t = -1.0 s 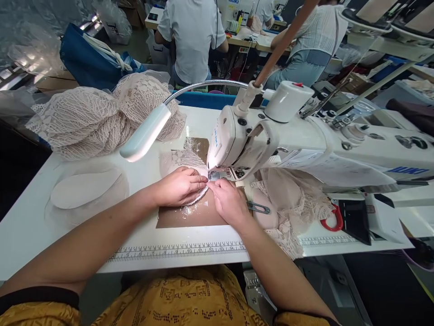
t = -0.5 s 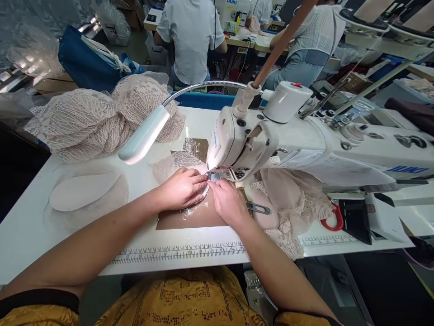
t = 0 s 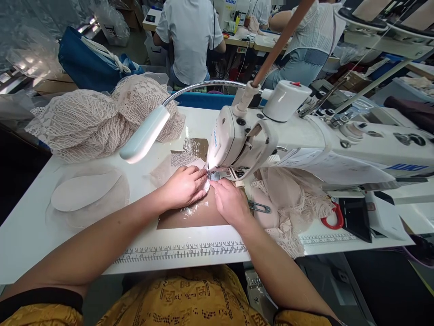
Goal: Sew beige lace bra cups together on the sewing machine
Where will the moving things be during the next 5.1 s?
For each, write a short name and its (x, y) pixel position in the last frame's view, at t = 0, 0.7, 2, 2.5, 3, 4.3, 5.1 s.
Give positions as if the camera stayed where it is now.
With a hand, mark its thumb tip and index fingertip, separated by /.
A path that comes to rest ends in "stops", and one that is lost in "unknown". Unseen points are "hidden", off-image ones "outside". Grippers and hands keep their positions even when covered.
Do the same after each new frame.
beige lace bra cup: (182, 171) (184, 168) (181, 161) (161, 161) stops
beige lace bra cup: (87, 193) (87, 193) (87, 193) (87, 193) (83, 202) (190, 209) (194, 221)
left hand: (207, 190)/(208, 178) (204, 189)/(209, 184) (196, 177)/(202, 173) (186, 168)/(191, 163) (92, 183)/(82, 184) (187, 181)/(183, 184) (203, 193)/(198, 196)
right hand: (217, 190)/(209, 182) (218, 192)/(208, 185) (213, 193)/(205, 185) (213, 193)/(206, 187) (213, 194)/(206, 188) (208, 204)/(208, 212) (217, 199)/(216, 207)

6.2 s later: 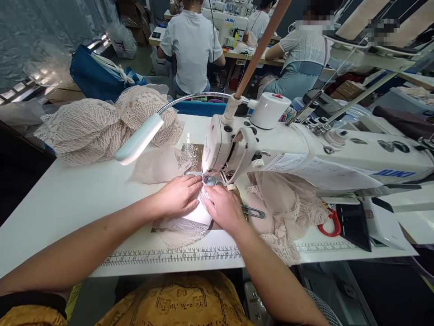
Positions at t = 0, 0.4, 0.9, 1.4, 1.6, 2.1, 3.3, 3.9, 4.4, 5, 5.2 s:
beige lace bra cup: (184, 217) (184, 211) (183, 205) (181, 200) (181, 199) (180, 199) (181, 191) stops
left hand: (200, 200)/(204, 184) (196, 197)/(204, 183) (201, 199)/(203, 195) (197, 194)/(202, 187) (199, 198)/(207, 192) (199, 202)/(207, 192) (185, 183)/(183, 180) (188, 189)/(189, 186) (191, 183)/(193, 182) (191, 196)/(204, 192) (192, 195)/(204, 190)
right hand: (206, 197)/(203, 189) (208, 196)/(204, 189) (213, 197)/(203, 195) (214, 195)/(203, 188) (215, 194)/(206, 187) (212, 195)/(203, 189) (199, 206)/(196, 200) (198, 206)/(194, 197) (197, 205)/(196, 198) (210, 197)/(202, 187) (212, 196)/(203, 187)

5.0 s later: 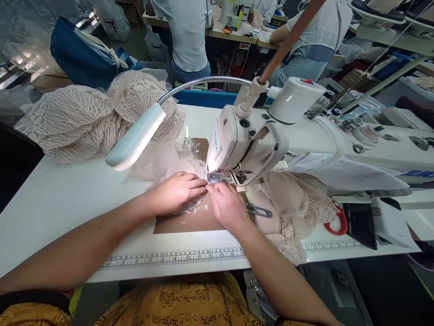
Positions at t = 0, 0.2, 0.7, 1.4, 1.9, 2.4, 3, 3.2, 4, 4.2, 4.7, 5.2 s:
beige lace bra cup: (184, 187) (184, 187) (185, 190) (185, 184) (185, 181) (185, 181) (186, 182) (185, 181) (185, 180) (185, 179) (184, 177) (184, 174)
left hand: (195, 195)/(208, 190) (196, 194)/(207, 188) (198, 191)/(209, 186) (200, 187)/(206, 179) (201, 200)/(201, 192) (198, 185)/(189, 192) (198, 182)/(189, 189) (199, 187)/(193, 194) (199, 198)/(208, 190) (200, 196)/(209, 187) stops
right hand: (215, 196)/(205, 185) (216, 195)/(207, 185) (217, 192)/(208, 183) (216, 192)/(207, 183) (217, 193)/(207, 188) (216, 196)/(203, 193) (215, 197)/(205, 196) (213, 200)/(203, 198) (215, 196)/(206, 192) (215, 196)/(206, 189) (214, 197)/(206, 193) (216, 196)/(208, 189)

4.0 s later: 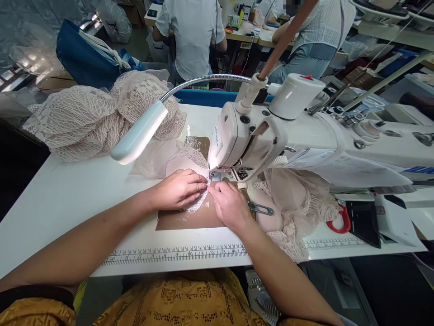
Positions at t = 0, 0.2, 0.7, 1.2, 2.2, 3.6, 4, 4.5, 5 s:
beige lace bra cup: (186, 177) (187, 177) (186, 175) (186, 172) (187, 171) (182, 165) (189, 188) stops
left hand: (200, 196)/(209, 188) (201, 193)/(211, 185) (202, 196)/(210, 185) (203, 194)/(210, 183) (203, 192)/(210, 184) (201, 185)/(206, 174) (194, 219)/(200, 200) (201, 186)/(190, 195) (200, 200)/(195, 202)
right hand: (216, 193)/(207, 190) (217, 193)/(207, 187) (215, 195)/(208, 191) (217, 194)/(209, 187) (217, 202)/(208, 201) (220, 191)/(209, 183) (223, 190)/(214, 182) (219, 197)/(207, 182) (213, 201)/(212, 207)

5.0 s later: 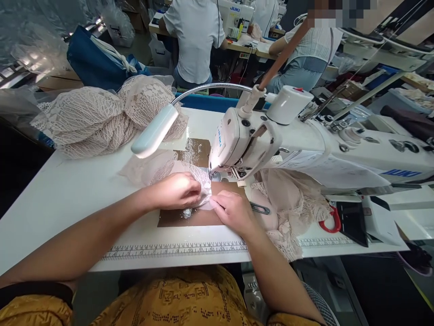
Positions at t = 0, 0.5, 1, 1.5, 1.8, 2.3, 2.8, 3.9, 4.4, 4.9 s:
beige lace bra cup: (189, 185) (189, 183) (188, 180) (186, 176) (185, 175) (183, 170) (181, 166) (182, 207) (186, 216) (193, 214)
dark metal thread snips: (259, 208) (259, 208) (259, 208) (259, 208) (259, 208) (259, 208) (259, 208) (241, 199) (235, 202) (217, 206)
left hand: (201, 198)/(196, 200) (205, 196)/(210, 186) (205, 197)/(210, 184) (201, 189)/(209, 184) (200, 192)/(210, 187) (199, 183)/(209, 178) (200, 184)/(204, 172) (186, 185)/(190, 171) (191, 195)/(198, 179) (200, 195)/(206, 187)
right hand: (213, 199)/(212, 206) (214, 199)/(213, 203) (215, 198)/(210, 194) (217, 197)/(209, 189) (218, 198)/(210, 193) (217, 194)/(209, 184) (216, 193)/(208, 183) (246, 200)/(238, 195) (233, 201)/(224, 195) (219, 204)/(207, 195)

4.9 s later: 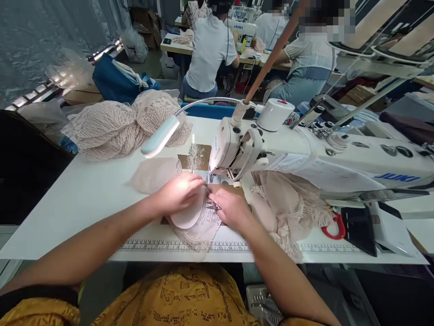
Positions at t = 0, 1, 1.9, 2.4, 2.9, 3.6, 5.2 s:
beige lace bra cup: (194, 213) (191, 192) (188, 190) (188, 188) (189, 185) (190, 183) (183, 224)
left hand: (200, 195)/(206, 188) (192, 192)/(210, 185) (204, 195)/(212, 187) (202, 195)/(211, 186) (202, 192)/(210, 184) (203, 194)/(211, 187) (201, 204)/(197, 203)
right hand: (219, 205)/(208, 196) (216, 199)/(209, 187) (218, 203)/(208, 192) (219, 205)/(208, 194) (216, 200)/(209, 190) (221, 200)/(212, 191) (206, 201)/(203, 185)

